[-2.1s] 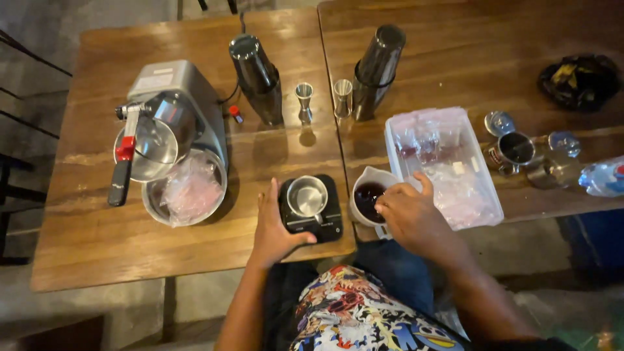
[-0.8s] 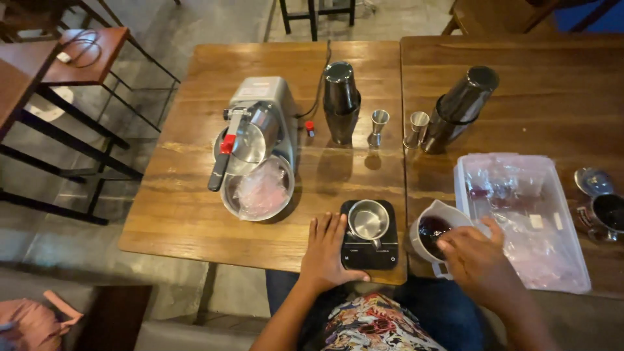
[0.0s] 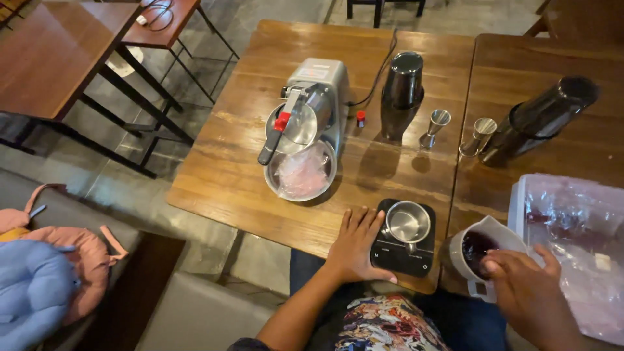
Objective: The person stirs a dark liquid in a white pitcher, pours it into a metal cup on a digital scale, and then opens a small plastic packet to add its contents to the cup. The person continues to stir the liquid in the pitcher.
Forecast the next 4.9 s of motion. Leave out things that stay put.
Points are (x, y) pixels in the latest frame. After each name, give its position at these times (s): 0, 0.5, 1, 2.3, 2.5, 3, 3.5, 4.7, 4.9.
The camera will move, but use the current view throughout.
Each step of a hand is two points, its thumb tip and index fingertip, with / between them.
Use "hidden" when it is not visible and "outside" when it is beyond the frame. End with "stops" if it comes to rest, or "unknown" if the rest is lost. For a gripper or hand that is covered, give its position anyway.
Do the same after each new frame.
white plastic measuring pitcher: (486, 252) (486, 252) (486, 252) (486, 252) (486, 252) (486, 252) (486, 252) (489, 243) (480, 240)
metal spoon: (483, 256) (482, 255) (483, 257) (477, 251) (482, 252) (491, 257) (491, 262) (513, 256) (509, 246)
right hand: (497, 266)/(484, 263) (485, 263)/(483, 266) (490, 262)/(489, 266) (483, 261)/(476, 264) (492, 254)/(485, 254) (486, 267)/(492, 264) (505, 275)/(496, 261) (524, 255)/(515, 260) (512, 244)/(506, 253)

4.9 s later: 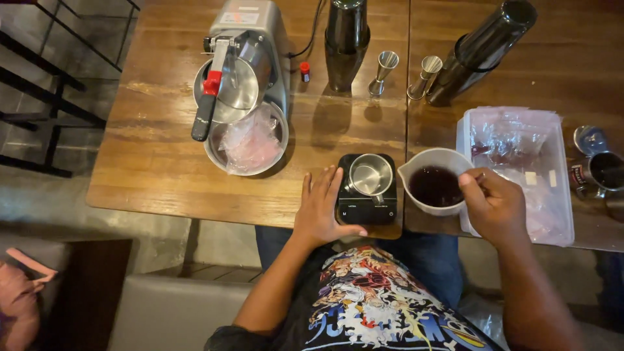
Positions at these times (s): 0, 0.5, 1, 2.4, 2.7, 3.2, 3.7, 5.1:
white plastic measuring pitcher: (438, 181) (429, 178) (426, 178) (419, 180) (418, 179) (420, 179) (447, 177) (463, 177)
metal spoon: (464, 181) (455, 171) (451, 170) (435, 165) (434, 164) (439, 166) (465, 194) (477, 200)
left hand: (365, 235)/(341, 171) (365, 236)/(341, 171) (366, 236)/(341, 171) (366, 235)/(341, 170) (366, 235)/(341, 170) (367, 235)/(342, 169) (363, 238)/(343, 172) (272, 156)/(255, 139)
right hand: (467, 180)/(462, 189) (452, 172)/(452, 182) (445, 171)/(447, 182) (435, 170)/(444, 183) (435, 170)/(439, 180) (437, 170)/(443, 182) (477, 180)/(470, 186) (460, 209)/(497, 180)

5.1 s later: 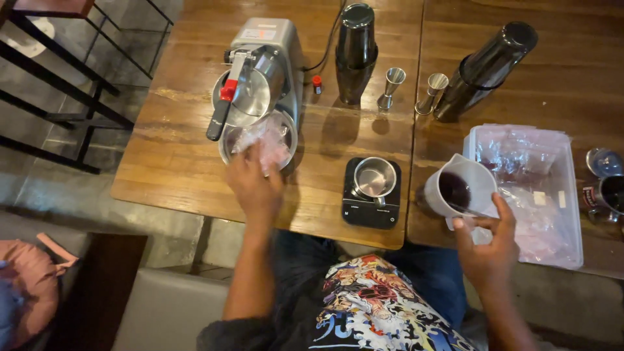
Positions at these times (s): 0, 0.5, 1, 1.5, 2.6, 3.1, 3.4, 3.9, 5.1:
small clear plastic packet: hidden (251, 146) (225, 148) (360, 228) (387, 248) (390, 251) (392, 242) stops
left hand: (279, 161)/(264, 144) (259, 139)/(253, 141) (219, 146)/(217, 145) (342, 227)/(345, 227) (384, 248)/(389, 249) (393, 255)/(378, 250) (389, 246)/(397, 241) (385, 246)/(394, 244) (386, 246)/(372, 244)
right hand: (459, 222)/(497, 196) (468, 228)/(523, 200) (483, 237)/(553, 212) (383, 251)/(391, 208) (391, 249)/(392, 249) (392, 257)/(389, 243) (393, 249)/(396, 240) (393, 251)/(398, 245) (388, 252)/(383, 241)

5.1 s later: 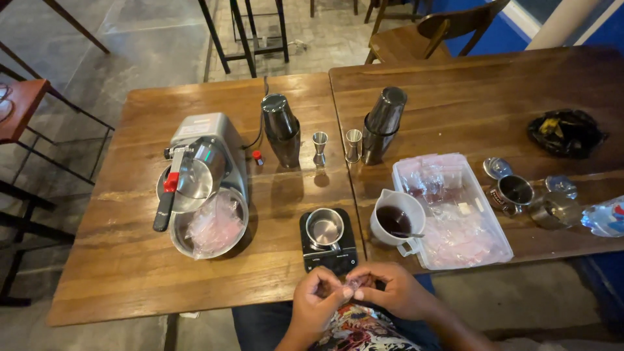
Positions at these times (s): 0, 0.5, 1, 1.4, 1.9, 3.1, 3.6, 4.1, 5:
left hand: (350, 288)/(338, 291) (344, 284)/(353, 276) (353, 291)/(354, 283) (355, 293)/(356, 276) (346, 287)/(343, 288) (352, 283)/(360, 269) (348, 274)/(350, 271) (362, 282)/(356, 270) (366, 306)/(358, 289)
right hand: (353, 294)/(347, 284) (354, 296)/(362, 287) (360, 289)/(356, 268) (362, 287)/(354, 275) (364, 286)/(354, 281) (361, 291)/(359, 263) (364, 285)/(354, 267) (363, 286)/(362, 273) (374, 295)/(376, 294)

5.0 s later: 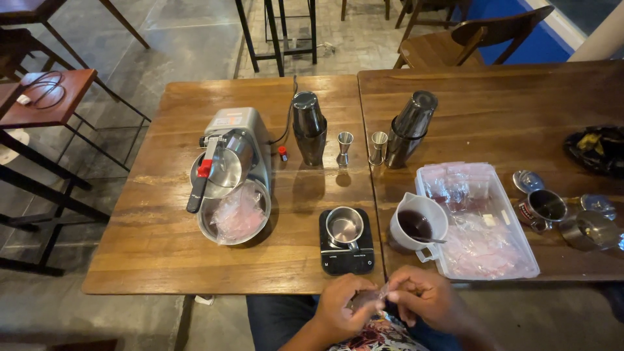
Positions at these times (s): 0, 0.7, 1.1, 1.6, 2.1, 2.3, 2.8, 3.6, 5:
left hand: (380, 307)/(374, 289) (384, 297)/(382, 291) (374, 291)/(373, 291) (371, 291)/(369, 291) (371, 289)/(373, 285) (374, 291)/(372, 283) (372, 292)/(369, 290) (370, 294)/(372, 284) (376, 292)/(373, 288)
right hand: (389, 297)/(391, 297) (385, 296)/(383, 294) (385, 308)/(392, 303) (382, 304)/(380, 297) (379, 297)/(379, 296) (379, 301)/(376, 288) (379, 298)/(381, 295) (383, 291)/(382, 282) (386, 290)/(387, 288)

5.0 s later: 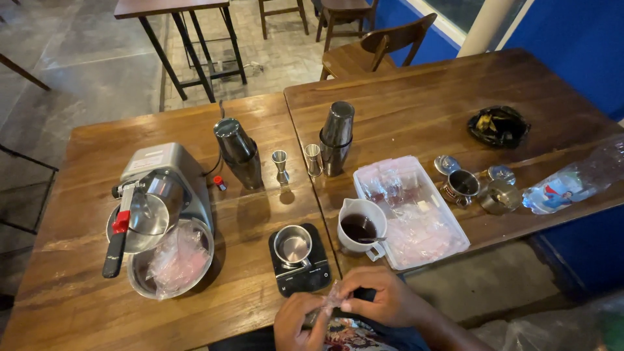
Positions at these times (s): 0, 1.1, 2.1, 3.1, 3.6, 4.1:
small clear plastic packet: (331, 299) (328, 302) (321, 301) (323, 307) stops
left hand: (331, 306)/(327, 303) (316, 306)/(325, 299) (315, 316)/(318, 291) (317, 309)/(318, 303) (317, 307)/(322, 300) (337, 327)/(332, 304)
right hand: (339, 303)/(339, 299) (330, 308)/(325, 296) (329, 302)/(327, 295) (327, 318)/(322, 300) (325, 317)/(324, 304) (334, 306)/(334, 300)

